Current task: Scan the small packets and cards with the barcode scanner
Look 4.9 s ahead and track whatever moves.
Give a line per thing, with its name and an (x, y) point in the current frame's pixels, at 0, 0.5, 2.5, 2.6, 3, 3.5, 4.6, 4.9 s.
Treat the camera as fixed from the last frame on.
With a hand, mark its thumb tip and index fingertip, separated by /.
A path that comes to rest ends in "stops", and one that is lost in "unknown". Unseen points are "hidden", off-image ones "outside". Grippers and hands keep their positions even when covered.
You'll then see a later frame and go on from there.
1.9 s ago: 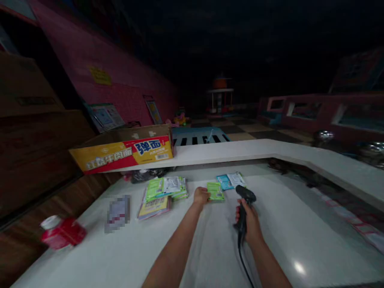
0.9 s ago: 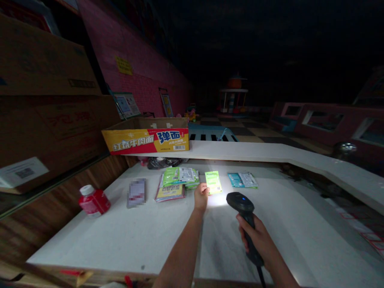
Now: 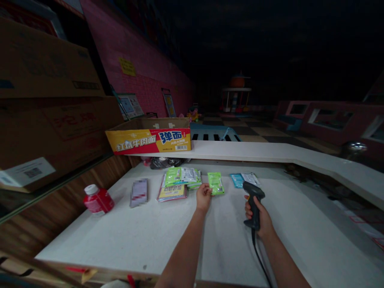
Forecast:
black barcode scanner: (254, 201) (255, 202) (263, 199) (262, 199) (260, 200) (246, 205) (243, 202) (245, 195)
green packet: (215, 183) (202, 175) (176, 173) stops
blue packet: (238, 181) (238, 181) hidden (234, 180) (218, 181) stops
left hand: (214, 187)/(211, 187) (198, 181)/(196, 181) unknown
right hand: (253, 195)/(247, 197) (253, 198)/(247, 198) (261, 194)/(256, 195) (260, 194)/(256, 195) (257, 195)/(253, 196) (239, 203)/(240, 203) (236, 197)/(238, 201) (241, 194)/(240, 193)

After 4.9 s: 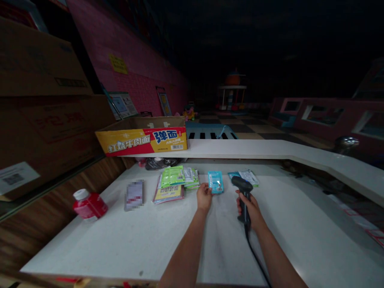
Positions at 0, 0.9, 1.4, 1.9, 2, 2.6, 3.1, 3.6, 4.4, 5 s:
black barcode scanner: (244, 194) (248, 199) (248, 198) (255, 195) (257, 195) (256, 194) (255, 196) (243, 206) (247, 204) (252, 199)
blue packet: (215, 182) (170, 171) stops
blue packet: (234, 175) (234, 175) (234, 175) (234, 175) (234, 175) (233, 177) (221, 183) (214, 180) (215, 180) (217, 182)
left hand: (214, 187)/(211, 186) (165, 176)/(166, 176) (164, 178)/(163, 176) (217, 183)/(219, 181) (225, 186)/(226, 184) (232, 181)/(227, 181) (219, 189)/(214, 186) (213, 187)/(210, 187) stops
right hand: (239, 193)/(238, 192) (244, 195)/(241, 194) (244, 194)/(241, 194) (251, 190)/(250, 192) (253, 189)/(251, 192) (253, 188)/(251, 191) (250, 191)/(250, 195) (235, 203)/(237, 207) (240, 199)/(240, 202) (249, 195)/(245, 196)

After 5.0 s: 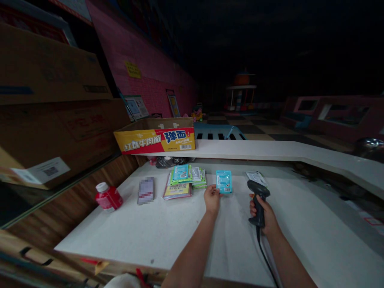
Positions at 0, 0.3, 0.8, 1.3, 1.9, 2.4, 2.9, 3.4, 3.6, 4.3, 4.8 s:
black barcode scanner: (259, 199) (260, 200) (260, 200) (259, 200) (259, 200) (267, 200) (280, 201) (278, 201) (271, 199) (259, 215) (261, 221)
blue packet: (224, 182) (206, 172) (190, 173) (192, 170) stops
silver-white packet: (256, 178) (256, 178) (256, 178) (256, 178) (256, 178) (256, 178) (254, 176) (245, 178) (233, 183) (230, 187) (230, 187)
left hand: (220, 188)/(218, 188) (199, 177)/(199, 177) (184, 174)/(183, 176) (197, 181)/(198, 176) (198, 180)/(199, 173) (225, 185)/(227, 180) (254, 178)/(247, 178) (242, 181)/(238, 181) (227, 184)/(225, 185) (223, 185)/(223, 186) (223, 185)/(223, 186)
right hand: (256, 196)/(251, 196) (256, 196)/(252, 196) (256, 196)/(252, 197) (256, 196)/(252, 197) (256, 195)/(252, 196) (264, 193)/(262, 197) (278, 192)/(275, 198) (276, 192)/(272, 197) (266, 192)/(264, 196) (251, 218)/(254, 218) (253, 226)/(256, 228)

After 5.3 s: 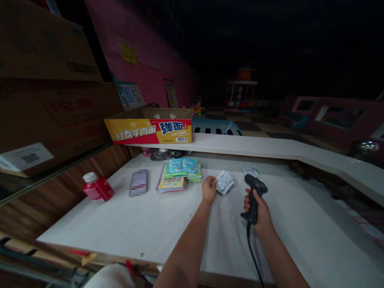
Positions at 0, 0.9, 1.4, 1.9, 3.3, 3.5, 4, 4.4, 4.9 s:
black barcode scanner: (254, 195) (256, 199) (255, 198) (255, 198) (271, 200) (269, 201) (265, 201) stops
silver-white packet: (224, 182) (178, 161) stops
silver-white packet: (251, 173) (251, 173) (251, 173) (251, 173) (242, 176) (234, 179) (230, 180) stops
left hand: (217, 181)/(217, 181) (176, 165)/(172, 163) (173, 164)/(171, 162) (170, 168)/(168, 167) (245, 180)/(241, 178) (232, 186)/(227, 177) (232, 184)/(221, 182) (224, 184)/(221, 184) (225, 187)/(220, 184)
right hand: (252, 191)/(247, 192) (254, 194)/(249, 194) (252, 193)/(248, 194) (253, 193)/(248, 194) (268, 192)/(265, 196) (266, 192)/(263, 196) (261, 193)/(260, 197) stops

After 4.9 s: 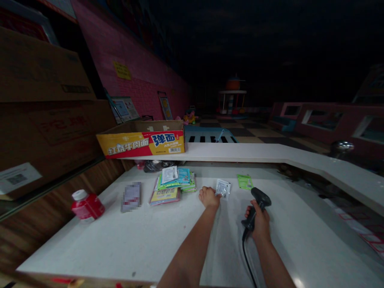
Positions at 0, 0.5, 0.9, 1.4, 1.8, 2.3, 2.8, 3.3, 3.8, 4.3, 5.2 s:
black barcode scanner: (257, 207) (252, 207) (235, 220) (235, 232) (236, 222) (247, 206) (247, 206) (247, 207) (246, 206) (261, 206) (256, 206)
silver-white packet: (223, 188) (214, 189) (213, 190) (213, 190) (213, 190) (213, 191) (177, 170) (170, 174) stops
green packet: (245, 182) (245, 182) (245, 182) (245, 182) (245, 182) (245, 182) (245, 182) (245, 182) (245, 182) (245, 182) (218, 191)
left hand: (219, 195)/(214, 193) (207, 192)/(207, 191) (206, 189)/(206, 188) (204, 190)/(207, 189) (205, 190)/(206, 189) (206, 190)/(206, 191) (172, 176)/(170, 178) (162, 178)/(159, 180) (174, 174)/(170, 170) (231, 190)/(231, 185) (217, 198)/(214, 197)
right hand: (251, 199)/(252, 204) (246, 199)/(248, 203) (227, 224)/(230, 222) (226, 238)/(229, 239) (228, 222)/(229, 223) (244, 200)/(240, 201) (245, 201)/(241, 202) (244, 202)/(241, 203) (245, 200)/(241, 202) (260, 199)/(256, 202) (256, 199)/(252, 202)

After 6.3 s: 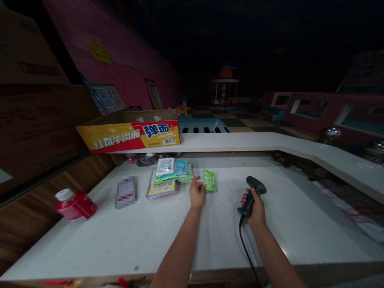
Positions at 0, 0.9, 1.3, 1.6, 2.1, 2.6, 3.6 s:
black barcode scanner: (253, 194) (237, 212) (237, 210) (240, 192) (242, 193) stops
green packet: (209, 181) (202, 175) (202, 176) (203, 176) (200, 171) (163, 165) (164, 168)
left hand: (205, 184)/(203, 180) (198, 182)/(197, 181) (199, 181)/(197, 180) (199, 181)/(197, 181) (192, 177)/(191, 175) (154, 169)/(155, 167) (163, 169)/(155, 170)
right hand: (251, 188)/(248, 190) (229, 211)/(229, 213) (229, 207)/(229, 210) (237, 187)/(233, 190) (240, 188)/(236, 190) stops

